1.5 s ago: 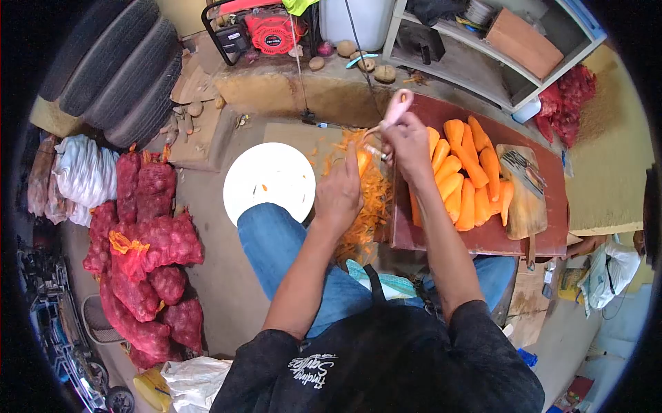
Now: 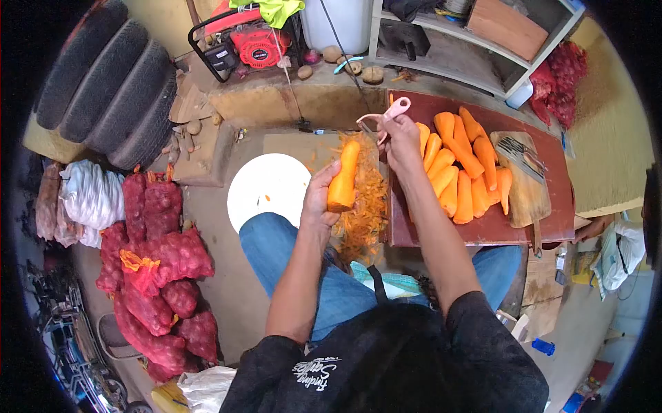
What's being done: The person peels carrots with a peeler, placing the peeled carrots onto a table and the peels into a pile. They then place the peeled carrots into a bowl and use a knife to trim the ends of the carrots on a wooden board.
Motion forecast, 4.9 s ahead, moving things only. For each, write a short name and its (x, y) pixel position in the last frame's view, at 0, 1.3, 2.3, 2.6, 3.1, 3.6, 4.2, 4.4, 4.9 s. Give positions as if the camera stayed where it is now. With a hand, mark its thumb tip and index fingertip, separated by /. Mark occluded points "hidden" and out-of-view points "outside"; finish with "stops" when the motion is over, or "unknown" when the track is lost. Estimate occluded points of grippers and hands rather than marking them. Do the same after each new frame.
pink vegetable peeler: (387, 116) (389, 159) (368, 161) (365, 164) (386, 154) (396, 159) (487, 215) (500, 216) (500, 217)
thick peeled carrot: (344, 178) (321, 178) (325, 182) (325, 183) (332, 183) (330, 177) (408, 177) (442, 174) (449, 184)
left hand: (335, 163)/(348, 166) (320, 165)/(318, 166) (315, 167)/(317, 168) (318, 168)/(320, 169) (327, 167)/(326, 169) (337, 164)/(331, 160) (425, 177)/(401, 135) (461, 180)/(453, 149) (461, 204)/(448, 170)
right hand: (381, 115)/(382, 116) (383, 167)/(384, 161) (365, 168)/(364, 163) (360, 175)/(360, 167) (378, 161)/(380, 156) (391, 171)/(394, 165) (488, 222)/(487, 217) (502, 218)/(501, 214) (491, 227)/(505, 214)

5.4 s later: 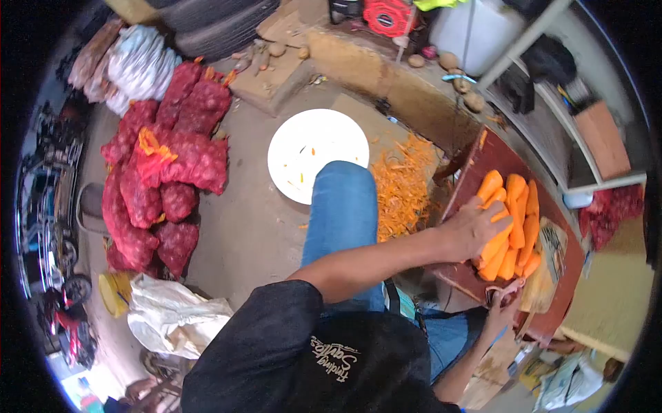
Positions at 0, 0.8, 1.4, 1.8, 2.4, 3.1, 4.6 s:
white plastic bowl: (317, 155) (317, 155) (325, 144) (295, 105) (383, 154) (297, 96) (315, 79)
left hand: (490, 238)/(509, 223) (349, 131)/(338, 118) (289, 151)/(287, 148) (268, 112)/(265, 113) (356, 184)/(357, 180) (318, 153)/(315, 150) (288, 105)/(276, 106)
right hand: (499, 293)/(518, 288) (499, 292)/(520, 285) (515, 296)/(517, 290) (516, 298)/(516, 288) (514, 297)/(518, 289) (515, 295)/(519, 289) (386, 161)/(385, 153)

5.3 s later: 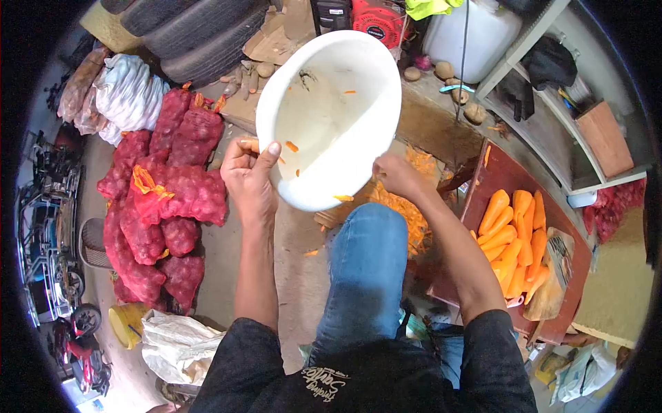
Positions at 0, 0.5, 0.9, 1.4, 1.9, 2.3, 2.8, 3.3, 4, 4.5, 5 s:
white plastic bowl: (329, 119) (327, 109) (349, 140) (352, 169) (358, 175) (362, 163) (394, 139) (410, 202) (407, 201) (396, 200) (395, 171)
thick peeled carrot: (508, 260) (508, 260) (508, 260) (508, 260) (508, 260) (508, 260) (508, 260) (506, 256) (434, 206) stops
left hand: (277, 145)/(263, 144) (275, 132)/(262, 135) (303, 154)/(296, 159) (320, 194)/(323, 191) (312, 207)/(315, 208) (335, 183)/(338, 179) (340, 141)/(336, 127) (365, 199)/(361, 189) (364, 205)/(362, 191) (354, 198)/(351, 187) (349, 190)/(348, 172)
right hand: (382, 175)/(379, 171) (396, 175)/(387, 168) (417, 209)/(415, 195) (426, 302)/(427, 292) (444, 327)/(447, 318) (470, 324)/(474, 313) (502, 264)/(531, 247) (496, 262)/(520, 239) (465, 284)/(484, 263) (464, 277)/(477, 258) (468, 279)/(481, 261)

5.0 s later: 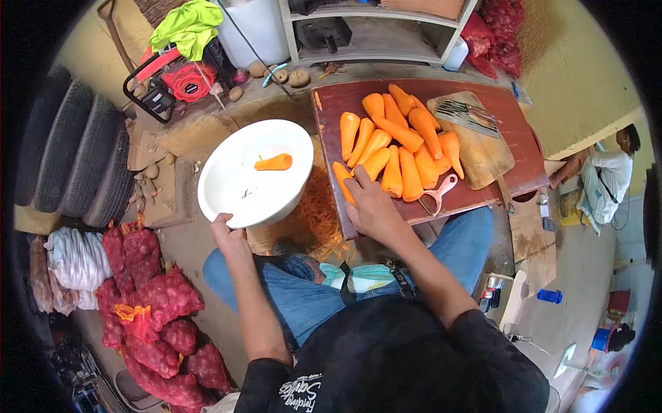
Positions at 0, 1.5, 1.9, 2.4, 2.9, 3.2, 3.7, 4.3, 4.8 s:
white plastic bowl: (255, 173) (245, 180) (251, 182) (255, 176) (253, 175) (253, 175) (265, 182) (281, 194) (279, 189)
peeled carrot: (344, 184) (252, 168) stops
peeled carrot: (375, 163) (373, 161) (344, 163) (282, 191) (297, 181) (331, 166) (274, 187) stops
long peeled carrot: (399, 133) (399, 133) (399, 133) (399, 133) (399, 133) (399, 133) (399, 133) (375, 142) (287, 199)
left hand: (231, 213)/(226, 201) (225, 210)/(219, 204) (228, 209)/(223, 204) (230, 206)/(226, 201) (231, 204)/(226, 198) (230, 203)/(225, 199) (244, 207)/(239, 204) (255, 224)/(252, 229) (260, 208)/(234, 217)
right hand: (353, 203)/(351, 180) (370, 187)/(356, 172) (343, 177)/(334, 155) (284, 200)/(273, 182) (292, 193)/(288, 170) (323, 180)/(323, 154) (359, 170)/(358, 149) (385, 160)/(384, 129) (307, 200)/(295, 190)

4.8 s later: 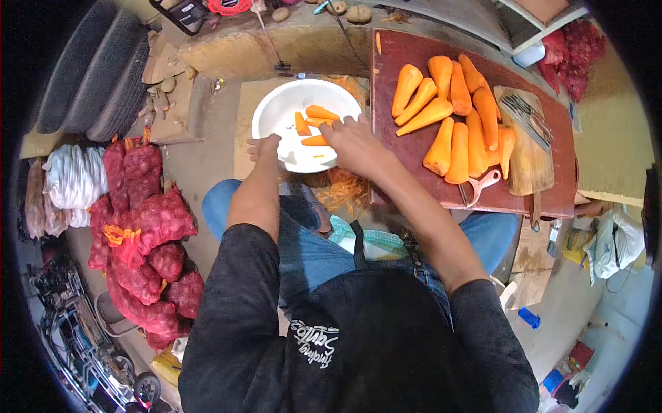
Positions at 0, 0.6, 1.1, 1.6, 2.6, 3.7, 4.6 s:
long peeled carrot: (318, 140) (331, 121) (331, 121) (331, 121) hidden hidden hidden
bunch of peeled carrots: (417, 101) (417, 101) (428, 87) (401, 83) (318, 114) (294, 128) (294, 128)
bunch of peeled carrots: (457, 150) (457, 150) (457, 150) (457, 150) (457, 150) (457, 148) (397, 137)
left hand: (280, 141)/(248, 145) (319, 92)/(302, 78) (430, 123)/(428, 75) (392, 109)/(395, 81) (342, 119)/(339, 103) (453, 181)/(453, 131) (396, 157)/(401, 117)
right hand: (341, 147)/(330, 133) (502, 162)/(517, 144) (446, 120)/(447, 89) (389, 113)/(390, 88) (413, 137)/(418, 116) (461, 147)/(477, 126) (402, 141)/(420, 116)

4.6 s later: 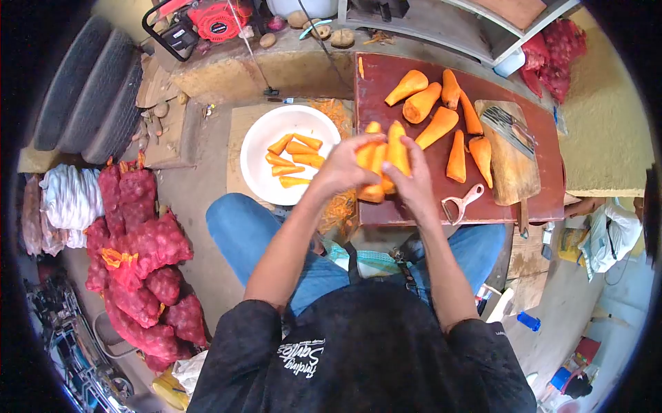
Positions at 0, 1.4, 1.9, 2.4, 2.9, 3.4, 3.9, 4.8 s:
bunch of peeled carrots: (381, 161) (298, 168) (298, 168) hidden hidden hidden hidden hidden
bunch of peeled carrots: (426, 108) (432, 115) (378, 129) (298, 157) (299, 152) hidden hidden hidden
pair of peeled carrots: (459, 100) (459, 100) (459, 100) (459, 100) (442, 92) (336, 107) (267, 135) (267, 135)
tapered peeled carrot: (481, 158) (481, 158) (481, 158) (481, 158) (481, 158) (481, 158) (430, 143) (300, 122)
left hand: (380, 180)/(384, 141) (425, 123)/(422, 94) (363, 123)/(365, 118) (280, 132)/(277, 124) (335, 152)/(328, 141) (314, 150)/(305, 138) (311, 154)/(299, 145) (317, 134)/(293, 114)
right hand: (386, 164)/(402, 138) (432, 140)/(453, 111) (385, 145)/(390, 106) (350, 123)/(347, 100) (431, 97)/(441, 72) (333, 129)/(327, 102) (450, 127)/(460, 112) (301, 109)/(304, 95)

